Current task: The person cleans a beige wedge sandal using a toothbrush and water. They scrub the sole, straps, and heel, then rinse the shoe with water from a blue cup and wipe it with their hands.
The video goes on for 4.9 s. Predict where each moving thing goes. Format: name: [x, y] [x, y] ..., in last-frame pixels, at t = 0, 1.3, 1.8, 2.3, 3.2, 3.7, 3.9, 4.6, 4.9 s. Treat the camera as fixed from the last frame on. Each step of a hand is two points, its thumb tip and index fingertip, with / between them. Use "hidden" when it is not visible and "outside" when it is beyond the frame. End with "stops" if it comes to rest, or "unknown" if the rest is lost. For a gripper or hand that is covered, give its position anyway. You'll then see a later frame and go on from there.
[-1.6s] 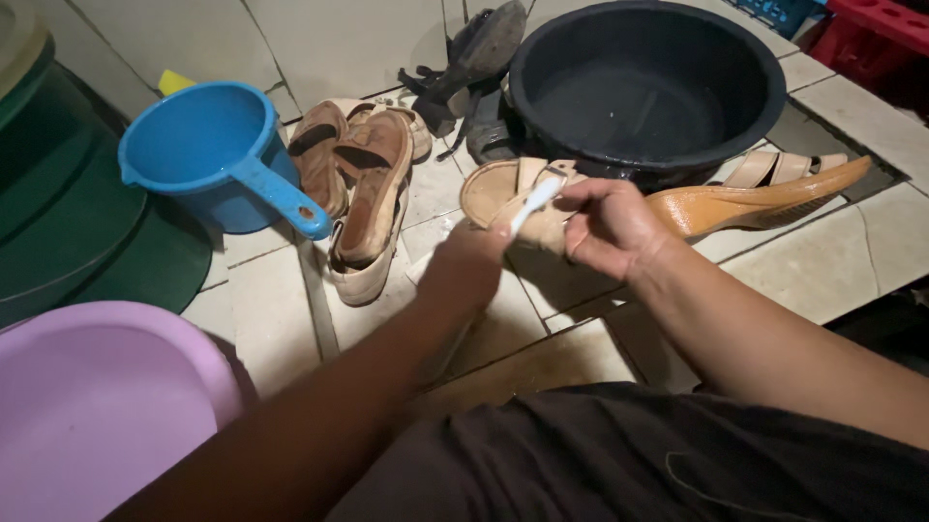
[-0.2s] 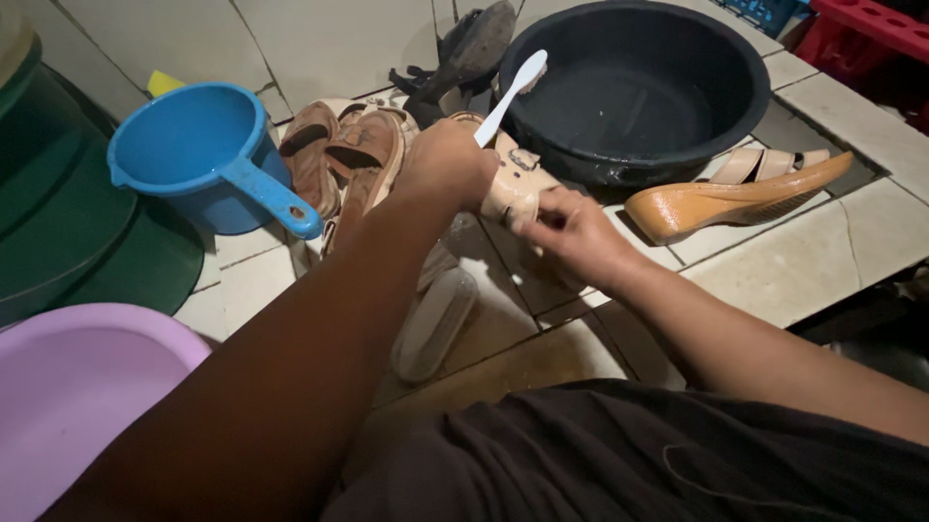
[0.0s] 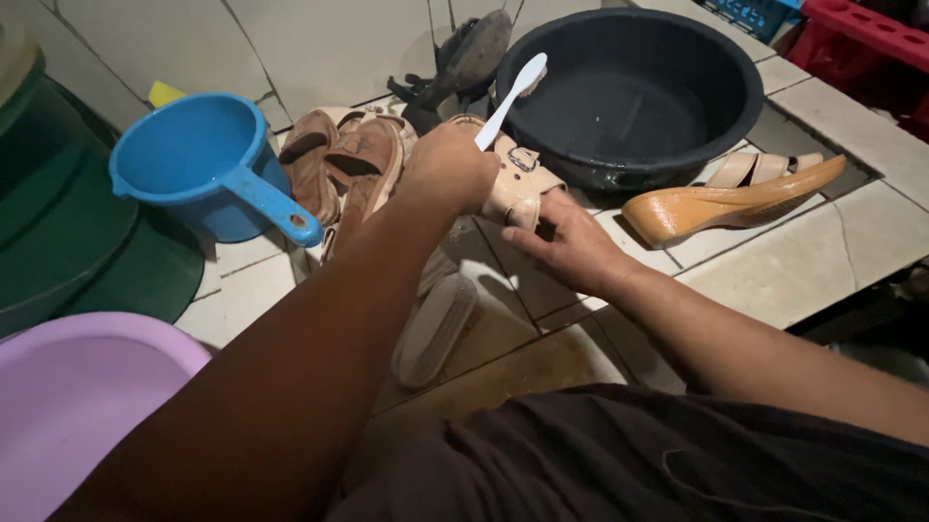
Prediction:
beige wedge sandal with buckle: [523, 196] [535, 205] [540, 197] [543, 209] [544, 211] [542, 214] stops
white toothbrush: [498, 116] [515, 89] [524, 166] [515, 173] [530, 182] [526, 181] [513, 171] [504, 173] [505, 174]
left hand: [490, 159]/[475, 158] [514, 109]/[488, 130] [509, 172]/[495, 204] [500, 186]/[488, 221] [522, 189]/[508, 225] [516, 184]/[493, 222] [502, 180]/[487, 226] [494, 180]/[474, 217] [492, 183]/[472, 219]
right hand: [508, 236]/[504, 208] [531, 172]/[511, 175] [561, 151]/[529, 155] [562, 152]/[526, 177] [568, 133]/[521, 162] [569, 132]/[518, 159] [568, 134]/[517, 164] [566, 136]/[514, 170] [564, 137]/[512, 171]

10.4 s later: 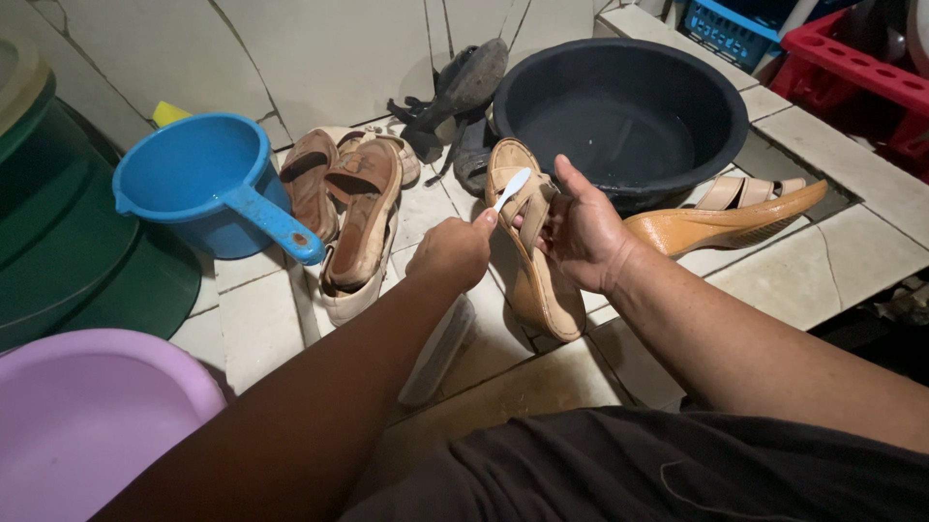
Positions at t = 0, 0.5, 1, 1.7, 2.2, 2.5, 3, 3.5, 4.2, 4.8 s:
beige wedge sandal with buckle: [534, 241] [534, 242] [530, 252] [526, 271] [522, 259] stops
white toothbrush: [499, 203] [499, 203] [496, 210] [485, 232] [479, 225] [469, 291] [470, 238] stops
left hand: [489, 210]/[470, 244] [489, 211]/[468, 243] [486, 217]/[467, 248] [478, 252]/[470, 258] [479, 240]/[469, 243] [486, 235]/[486, 239] [534, 198]/[536, 213] [560, 213]/[568, 230] [528, 285]/[509, 271] [526, 290]/[502, 290]
right hand: [562, 153]/[509, 191] [560, 155]/[510, 190] [545, 159]/[500, 204] [517, 210]/[500, 234] [573, 129]/[567, 140] [614, 136]/[607, 150] [632, 152]/[656, 175] [516, 196]/[536, 200] [531, 261]/[539, 261] [533, 279]/[561, 296]

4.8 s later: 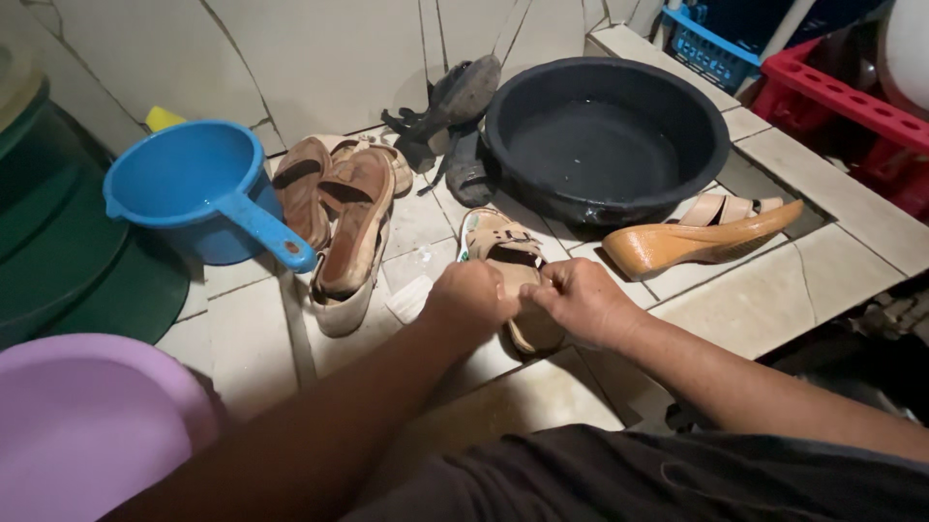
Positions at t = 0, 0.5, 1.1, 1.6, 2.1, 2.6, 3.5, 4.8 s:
left hand: [519, 303]/[494, 302] [500, 308]/[491, 305] [505, 305]/[497, 312] [502, 318]/[497, 282] [501, 316]/[493, 284] [502, 316]/[496, 282] [499, 313]/[498, 287] [512, 291]/[510, 306]
right hand: [525, 292]/[553, 310] [521, 318]/[523, 286] [518, 318]/[529, 320] [512, 329]/[499, 278] [518, 327]/[510, 307] [513, 333]/[503, 304] [511, 329]/[500, 284] [512, 323]/[510, 260]

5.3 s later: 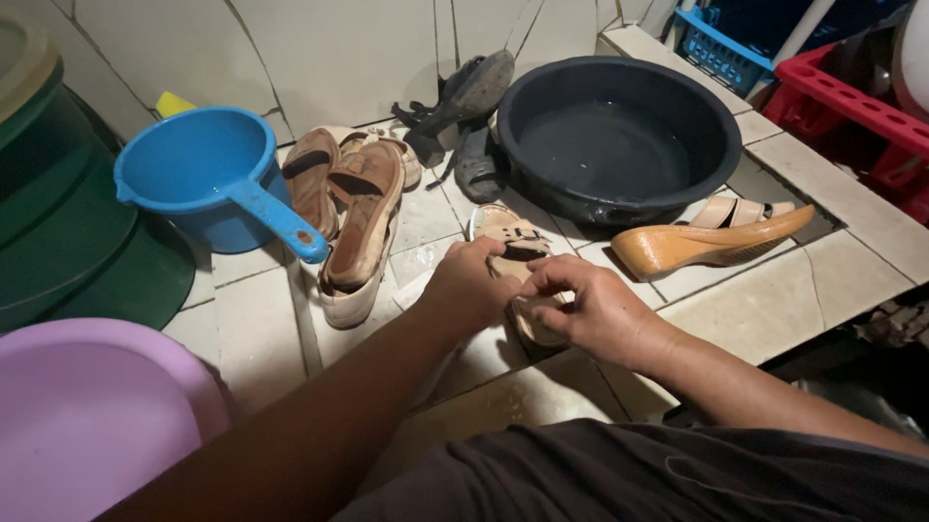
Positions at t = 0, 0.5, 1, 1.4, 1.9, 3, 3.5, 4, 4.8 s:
left hand: [510, 284]/[496, 253] [512, 283]/[500, 249] [521, 283]/[522, 277] [520, 278]/[519, 274] [525, 283]/[518, 272] [541, 405]/[537, 401] [516, 328]/[506, 262] [546, 285]/[521, 256] [543, 263]/[523, 239]
right hand: [527, 313]/[520, 295] [518, 325]/[510, 254] [514, 334]/[497, 249] [520, 331]/[503, 242] [529, 301]/[522, 263] [602, 402]/[555, 390] [621, 324]/[608, 236] [627, 275]/[615, 201] [769, 89]/[701, 75]

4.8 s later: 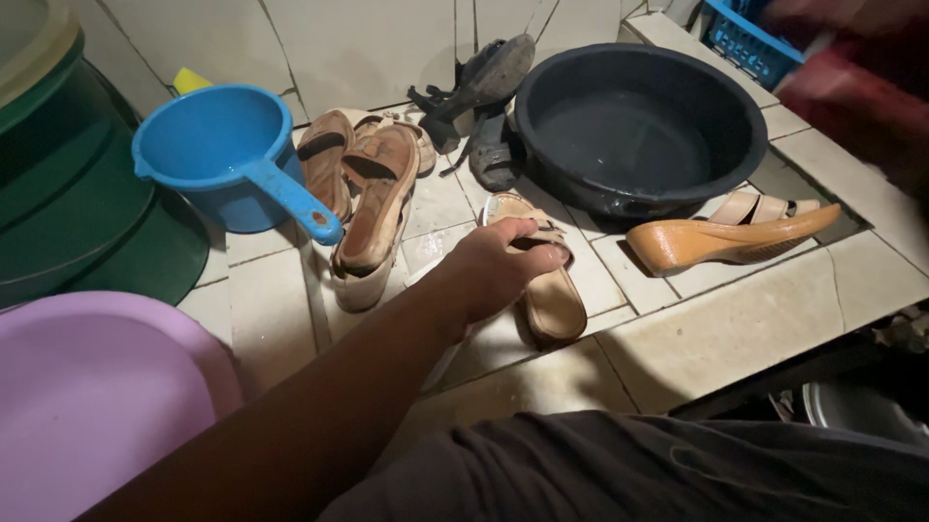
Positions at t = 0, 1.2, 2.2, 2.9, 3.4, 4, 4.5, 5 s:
beige wedge sandal with buckle: [541, 273] [541, 273] [541, 273] [541, 273] [541, 273] [541, 273] [545, 234] [576, 256]
left hand: [561, 255]/[540, 230] [566, 252]/[543, 234] [546, 262]/[538, 251] [535, 273]/[523, 249] [542, 272]/[533, 245] [519, 265]/[517, 268] [522, 255]/[525, 241] [509, 248]/[518, 236]
right hand: [826, 74]/[745, 59] [797, 84]/[745, 74] [543, 288]/[532, 261] [529, 306]/[534, 248] [535, 305]/[542, 263] [558, 274]/[559, 256] [576, 262]/[571, 268] [576, 252]/[532, 254]

